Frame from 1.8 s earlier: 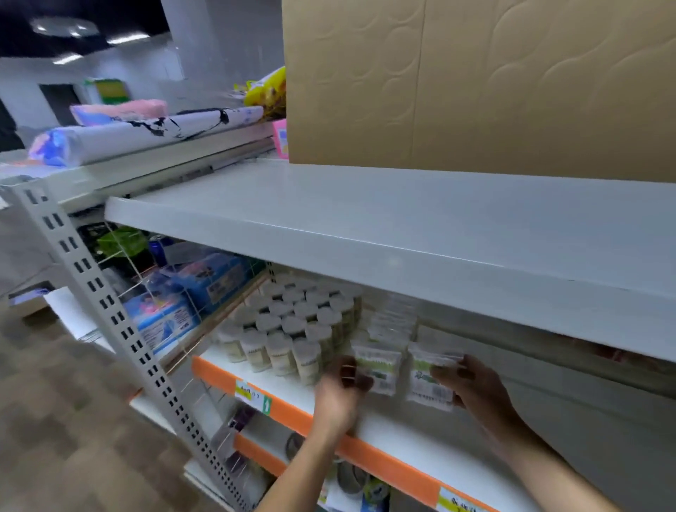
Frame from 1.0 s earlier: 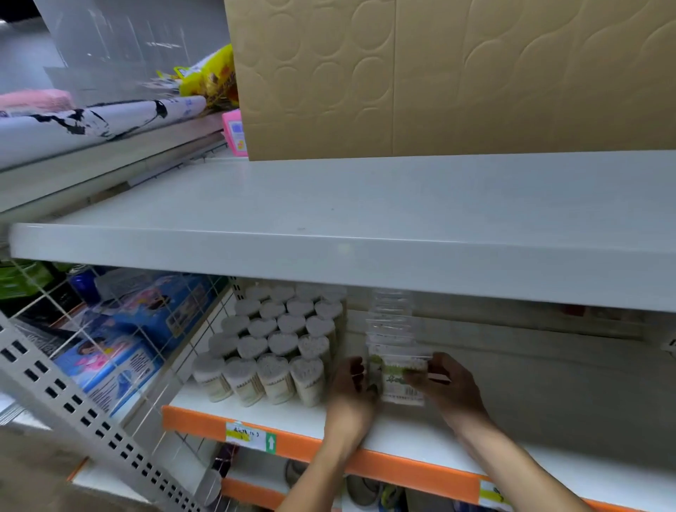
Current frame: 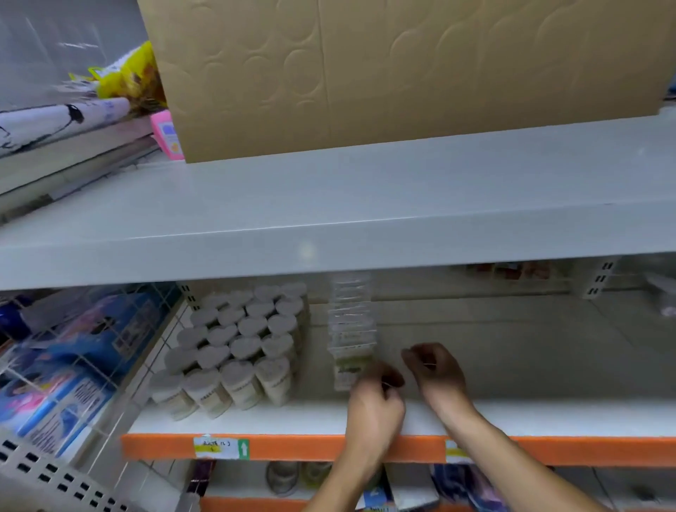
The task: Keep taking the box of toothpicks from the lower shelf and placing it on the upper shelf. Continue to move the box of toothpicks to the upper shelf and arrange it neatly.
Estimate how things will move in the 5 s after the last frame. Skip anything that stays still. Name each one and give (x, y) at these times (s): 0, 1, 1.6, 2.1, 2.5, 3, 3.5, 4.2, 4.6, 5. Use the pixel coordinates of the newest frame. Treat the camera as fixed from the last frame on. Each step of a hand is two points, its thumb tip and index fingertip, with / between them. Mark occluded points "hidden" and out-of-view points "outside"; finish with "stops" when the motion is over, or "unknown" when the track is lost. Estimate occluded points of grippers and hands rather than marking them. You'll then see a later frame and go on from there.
left hand: (389, 393)/(404, 383) outside outside outside outside outside outside outside outside outside
right hand: (404, 352)/(411, 354) outside outside outside outside outside outside outside outside outside

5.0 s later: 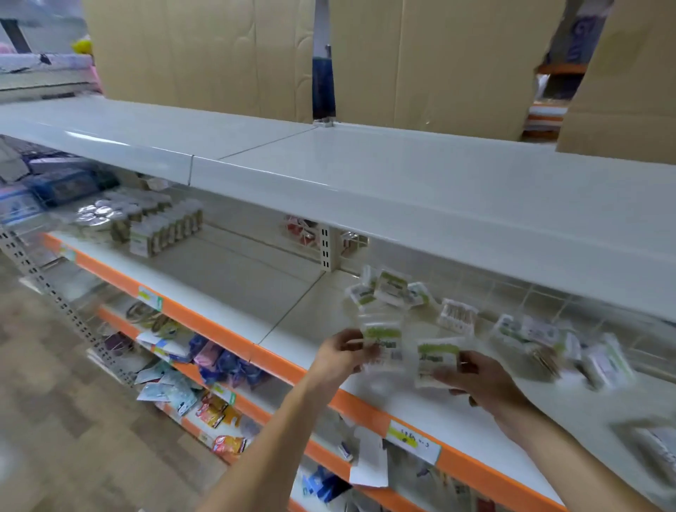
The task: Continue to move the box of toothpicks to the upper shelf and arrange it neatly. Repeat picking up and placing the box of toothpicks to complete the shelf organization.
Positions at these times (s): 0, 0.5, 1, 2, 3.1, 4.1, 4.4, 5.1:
green-label toothpick pack: (381, 345) (266, 319) (171, 302) (170, 249) (222, 221) (222, 213) (222, 213) hidden
green-label toothpick pack: (437, 362) (320, 322) (227, 303) (214, 250) (225, 236) (218, 225) (219, 225) (213, 227)
left hand: (379, 352)/(373, 339) (263, 323)/(262, 311) (166, 313)/(167, 304) (161, 257)/(162, 251) (218, 225)/(219, 218) (191, 246)/(199, 232) (190, 245)/(198, 230) (230, 262)/(244, 257)
right hand: (434, 370)/(440, 360) (316, 328)/(321, 320) (224, 312)/(229, 303) (209, 261)/(214, 254) (223, 249)/(228, 239) (215, 233)/(230, 228) (216, 234)/(232, 229) (244, 259)/(253, 259)

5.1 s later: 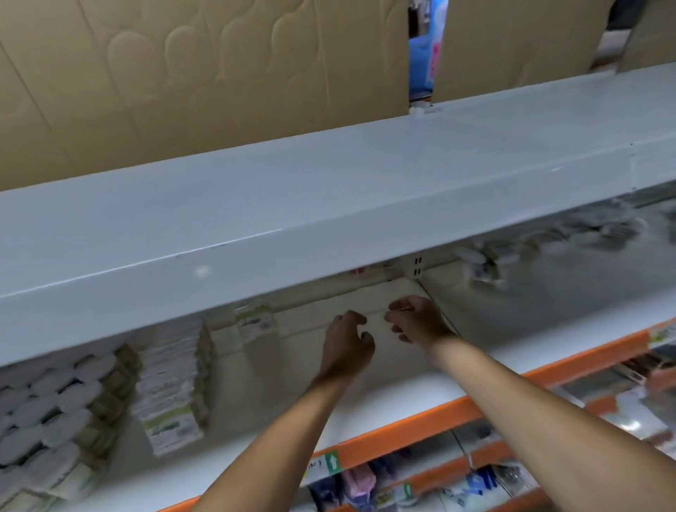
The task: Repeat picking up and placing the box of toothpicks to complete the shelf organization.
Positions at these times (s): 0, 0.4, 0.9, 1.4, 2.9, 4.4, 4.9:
green-label toothpick pack: hidden outside outside outside outside outside (657, 247)
left hand: (363, 333)/(365, 317) (487, 324)/(488, 314) (641, 316)/(639, 308) outside outside outside/(671, 246) (664, 255)/(650, 250)
right hand: (386, 315)/(389, 309) (513, 320)/(511, 314) outside outside outside outside outside

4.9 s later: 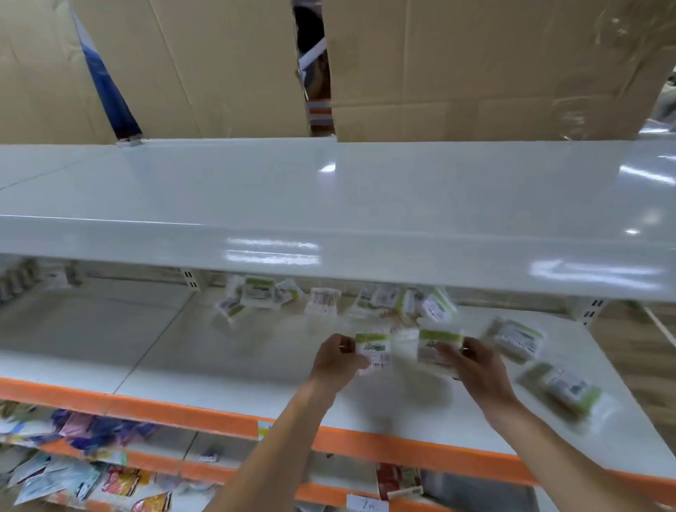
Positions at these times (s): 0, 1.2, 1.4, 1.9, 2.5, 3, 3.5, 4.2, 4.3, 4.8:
green-label toothpick pack: (373, 352) (135, 414) (75, 421) outside outside outside (19, 280) (12, 275) (12, 275) hidden
green-label toothpick pack: (439, 352) (212, 380) (161, 386) (66, 392) (29, 333) (62, 300) (75, 292) (39, 288) (34, 286) (46, 286)
left hand: (368, 363)/(357, 351) (141, 432)/(129, 424) (83, 437)/(71, 431) outside outside outside (27, 288)/(32, 283) (25, 294)/(25, 281) (17, 301)/(17, 286) outside
right hand: (439, 345)/(443, 359) (213, 375)/(220, 382) (161, 385)/(161, 386) (57, 394)/(69, 392) (27, 334)/(35, 341) (60, 303)/(64, 305) (71, 292)/(78, 294) (34, 293)/(44, 287) (30, 292)/(36, 285) (37, 290)/(56, 282)

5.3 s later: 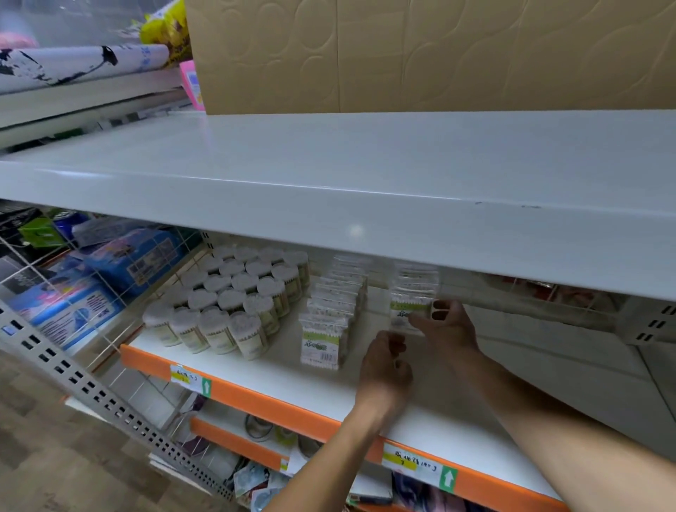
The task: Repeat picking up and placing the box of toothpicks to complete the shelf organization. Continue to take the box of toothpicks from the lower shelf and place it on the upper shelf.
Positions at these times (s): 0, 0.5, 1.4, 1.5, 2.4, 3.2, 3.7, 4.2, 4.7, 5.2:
left hand: (396, 363)/(404, 340) (499, 366)/(510, 353) outside outside outside outside outside outside outside outside
right hand: (410, 315)/(432, 307) (533, 363)/(534, 356) outside outside unknown

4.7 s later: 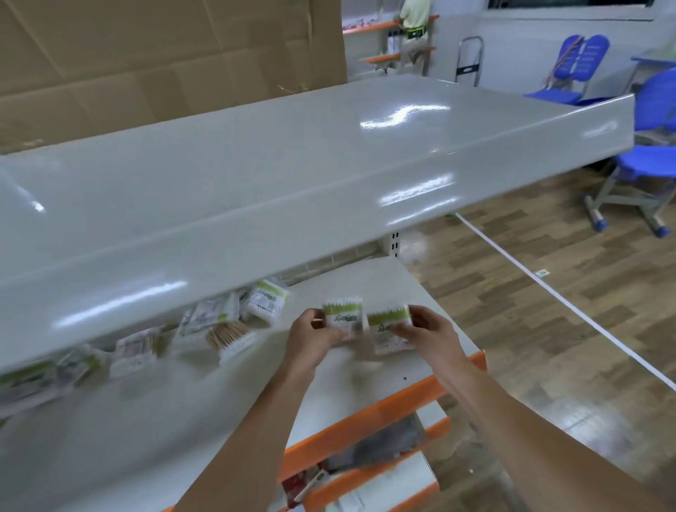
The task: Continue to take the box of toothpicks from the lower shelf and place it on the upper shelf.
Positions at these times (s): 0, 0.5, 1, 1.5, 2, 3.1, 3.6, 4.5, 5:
green-label toothpick pack: (343, 319) (307, 343) (222, 401) outside outside outside outside outside outside
green-label toothpick pack: (390, 327) (370, 331) (285, 362) (171, 435) outside outside outside outside outside
left hand: (347, 335)/(335, 322) (315, 358)/(299, 354) (226, 415)/(210, 419) outside outside outside outside outside outside
right hand: (392, 326)/(395, 309) (373, 331)/(374, 317) (288, 363)/(285, 351) (165, 441)/(163, 428) outside outside outside outside outside

